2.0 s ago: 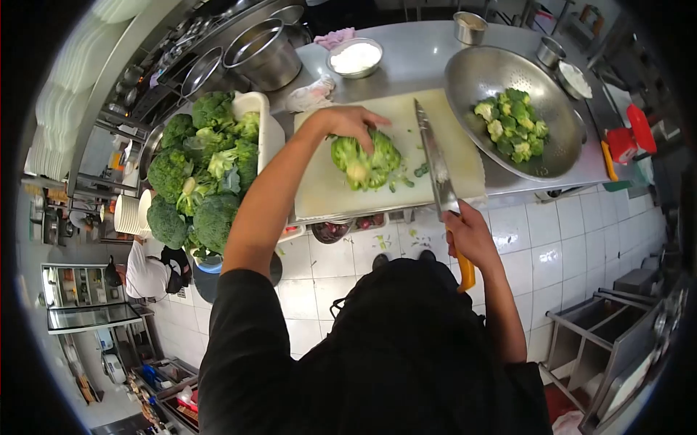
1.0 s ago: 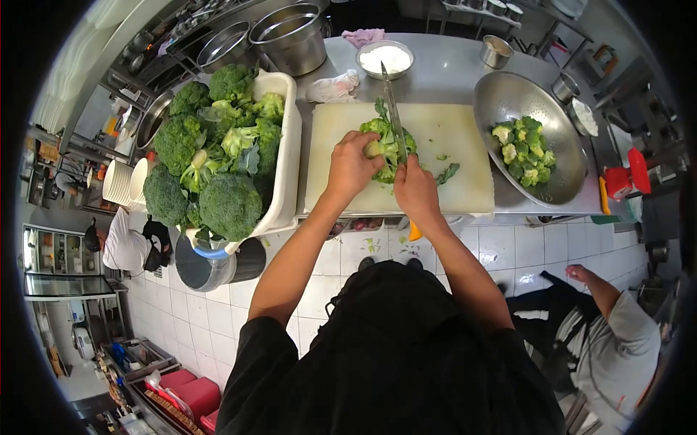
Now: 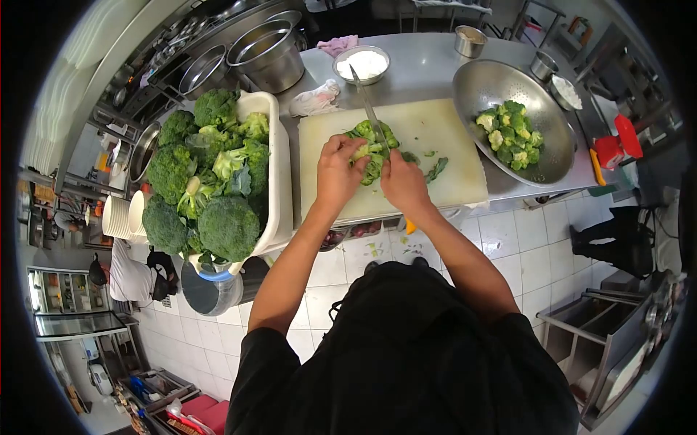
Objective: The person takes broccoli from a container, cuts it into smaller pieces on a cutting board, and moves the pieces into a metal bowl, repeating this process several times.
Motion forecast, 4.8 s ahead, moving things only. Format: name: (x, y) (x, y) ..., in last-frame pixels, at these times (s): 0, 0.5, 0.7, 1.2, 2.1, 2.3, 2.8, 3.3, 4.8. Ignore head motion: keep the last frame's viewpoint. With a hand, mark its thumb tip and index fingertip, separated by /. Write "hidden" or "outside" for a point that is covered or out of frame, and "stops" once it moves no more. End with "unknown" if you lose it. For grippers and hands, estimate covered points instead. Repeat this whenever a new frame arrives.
large knife with orange handle: (382, 141) (424, 151) (413, 147) (389, 143) (418, 147) (403, 137) (395, 159) (430, 149) (415, 151)
broccoli head with stalk: (369, 150) (370, 149) (383, 154) (374, 154) (385, 159) (382, 161) (381, 165) (377, 160) (371, 157)
left hand: (365, 162)/(364, 144) (355, 158)/(359, 140) (366, 165)/(376, 148) (366, 172)/(377, 156) (368, 169)/(369, 149) (370, 175)/(374, 155) (370, 176)/(375, 157) (355, 171)/(360, 150) (358, 152)/(343, 142)
right hand: (385, 161)/(392, 161) (425, 168)/(429, 166) (415, 165)/(419, 164) (394, 165)/(398, 161) (420, 166)/(424, 166) (408, 159)/(413, 158) (398, 172)/(403, 168) (431, 161)/(435, 157) (418, 167)/(421, 165)

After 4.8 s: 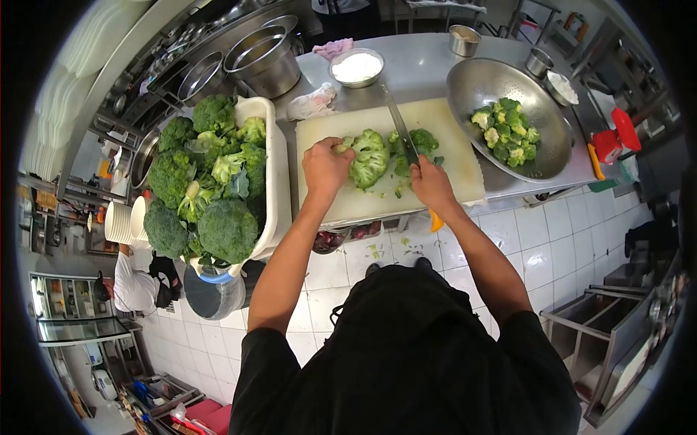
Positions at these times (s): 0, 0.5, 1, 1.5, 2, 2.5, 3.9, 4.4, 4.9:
large knife with orange handle: (411, 151) (389, 157) (402, 151) (373, 150) (406, 148) (379, 155) (378, 162) (384, 166) (397, 159)
left hand: (353, 153)/(338, 144) (370, 172)/(363, 156) (352, 172)/(355, 157) (351, 177)/(359, 164) (345, 174)/(347, 163) (346, 176)/(344, 162) (356, 181)/(352, 164) (360, 180)/(356, 164) (338, 180)/(339, 166)
right hand: (413, 166)/(417, 165) (396, 169)/(401, 169) (407, 166)/(411, 165) (382, 167)/(389, 162) (411, 161)/(414, 158) (382, 176)/(387, 175) (388, 181)/(391, 178) (392, 181)/(395, 183) (402, 173)/(406, 173)

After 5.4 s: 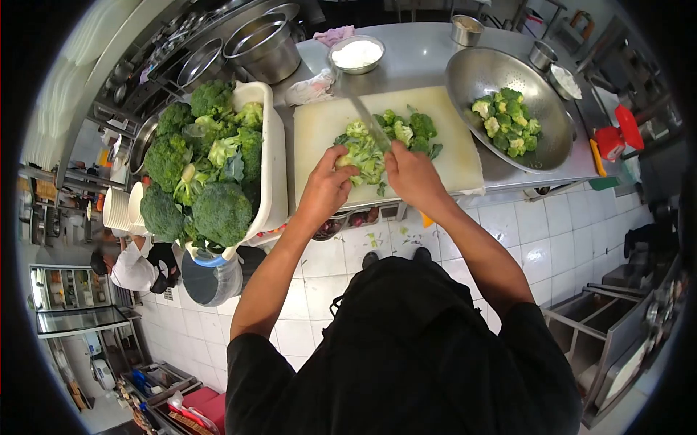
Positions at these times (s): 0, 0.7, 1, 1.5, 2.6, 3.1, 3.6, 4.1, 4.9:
large knife with orange handle: (383, 145) (391, 138) (380, 132) (373, 149) (369, 168) (360, 182) (375, 161) (396, 168) (472, 193)
broccoli head with stalk: (360, 154) (356, 154) (351, 149) (347, 158) (322, 174) (323, 173) (287, 267) (193, 277) hidden
left hand: (343, 182)/(355, 171) (335, 173)/(343, 164) (341, 174)/(333, 158) (329, 183)/(330, 170) (321, 195)/(311, 180) (322, 195)/(312, 180) (291, 278)/(291, 275) (251, 260)/(250, 257) (415, 150)/(427, 131)
right hand: (388, 156)/(394, 153) (393, 151)/(394, 154) (387, 150)/(392, 151) (379, 169)/(385, 169) (375, 184)/(381, 182) (364, 189)/(369, 186) (377, 174)/(379, 177) (395, 182)/(397, 188) (475, 211)/(475, 217)

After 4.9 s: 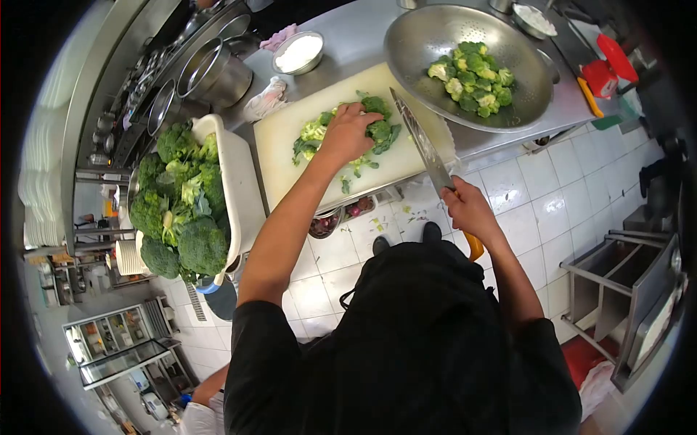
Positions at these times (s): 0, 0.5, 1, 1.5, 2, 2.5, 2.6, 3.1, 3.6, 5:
large knife with orange handle: (437, 172) (450, 167) (458, 173) (443, 163) (433, 154) (442, 161) (443, 162) (452, 161) stops
broccoli floret: (374, 109) (377, 105) (372, 101) (374, 98) (377, 98) (365, 87) (361, 76) hidden hidden hidden
dark green broccoli floret: hidden hidden hidden hidden hidden (363, 119) (363, 119) (373, 124) (373, 68) hidden
broccoli floret: hidden hidden hidden hidden hidden hidden hidden hidden (388, 132) (457, 62)
left hand: (367, 140)/(376, 115) (381, 116)/(373, 98) (362, 102)/(362, 92) (369, 101)/(364, 90) (372, 105)/(371, 94) (356, 85)/(353, 78) (354, 72)/(351, 67) (357, 127)/(379, 112) (373, 65)/(374, 62) (419, 69)/(406, 47)
right hand: (444, 191)/(446, 197) (459, 183)/(460, 185) (472, 190)/(474, 187) (458, 177)/(458, 175) (451, 171)/(447, 165) (453, 176)/(456, 172) (453, 177)/(457, 175) (461, 173)/(465, 175) (469, 175)/(470, 175) (466, 176)/(468, 181)

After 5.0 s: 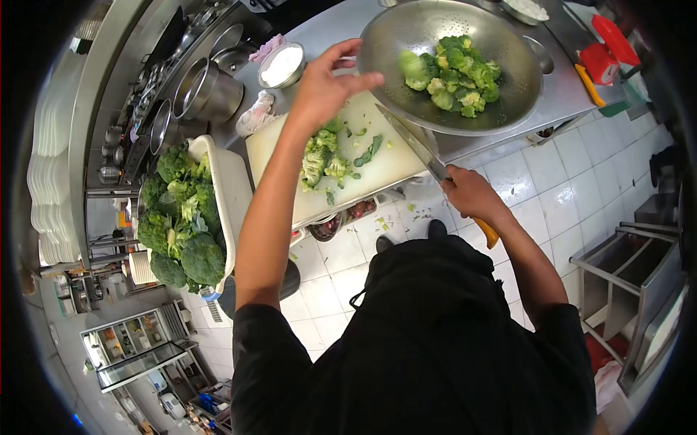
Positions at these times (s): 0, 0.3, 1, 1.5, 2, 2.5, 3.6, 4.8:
large knife with orange handle: (435, 166) (438, 170) (438, 169) (439, 172) (438, 171) (438, 171) (437, 172) (418, 194)
small broccoli floret: (333, 125) (334, 123) (327, 92) hidden hidden hidden hidden hidden
small broccoli floret: hidden hidden (326, 139) (329, 137) (337, 87) hidden hidden hidden
broccoli floret: hidden hidden hidden hidden hidden (296, 146) (295, 125) hidden
left hand: (379, 80)/(365, 58) (331, 137)/(332, 110) (326, 91)/(324, 79) (322, 148)/(334, 126) (338, 92)/(327, 76) (331, 173)/(347, 163) (303, 135)/(301, 117) (302, 177)/(292, 168)
right hand: (445, 184)/(449, 188) (448, 185)/(453, 185) (447, 183)/(452, 186) (448, 187)/(453, 188) (447, 186)/(452, 187) (448, 186)/(452, 189) (445, 189)/(451, 190) (434, 209)/(439, 207)

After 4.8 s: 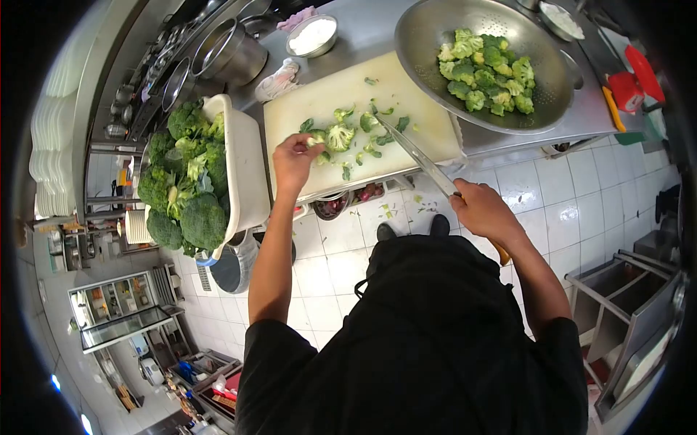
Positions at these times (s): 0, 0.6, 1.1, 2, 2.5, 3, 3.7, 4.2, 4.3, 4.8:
large knife with orange handle: (441, 181) (460, 175) (459, 171) (457, 166) (455, 178) (436, 190) (430, 190) (434, 175) (438, 179) (478, 195)
light green broccoli floret: (316, 140) (315, 137) (315, 134) (378, 51) hidden hidden hidden hidden hidden hidden
large broccoli floret with pale stem: (340, 137) (340, 137) (340, 137) (340, 137) (340, 136) (358, 136) (356, 141) (354, 139) (353, 139) (366, 124)
left hand: (321, 148)/(312, 137) (385, 106)/(368, 101) (310, 136)/(316, 114) (367, 63)/(337, 40) (330, 140)/(331, 143) (355, 149)/(352, 130) (355, 156)/(356, 137) (342, 152)/(354, 134) (343, 155)/(353, 130) (363, 134)/(365, 113)
right hand: (456, 198)/(460, 197) (469, 193)/(470, 194) (465, 188)/(467, 191) (464, 181)/(466, 184) (466, 195)/(475, 198) (462, 212)/(469, 211) (451, 213)/(457, 205) (446, 187)/(457, 190) (452, 192)/(464, 195) (490, 216)/(496, 222)

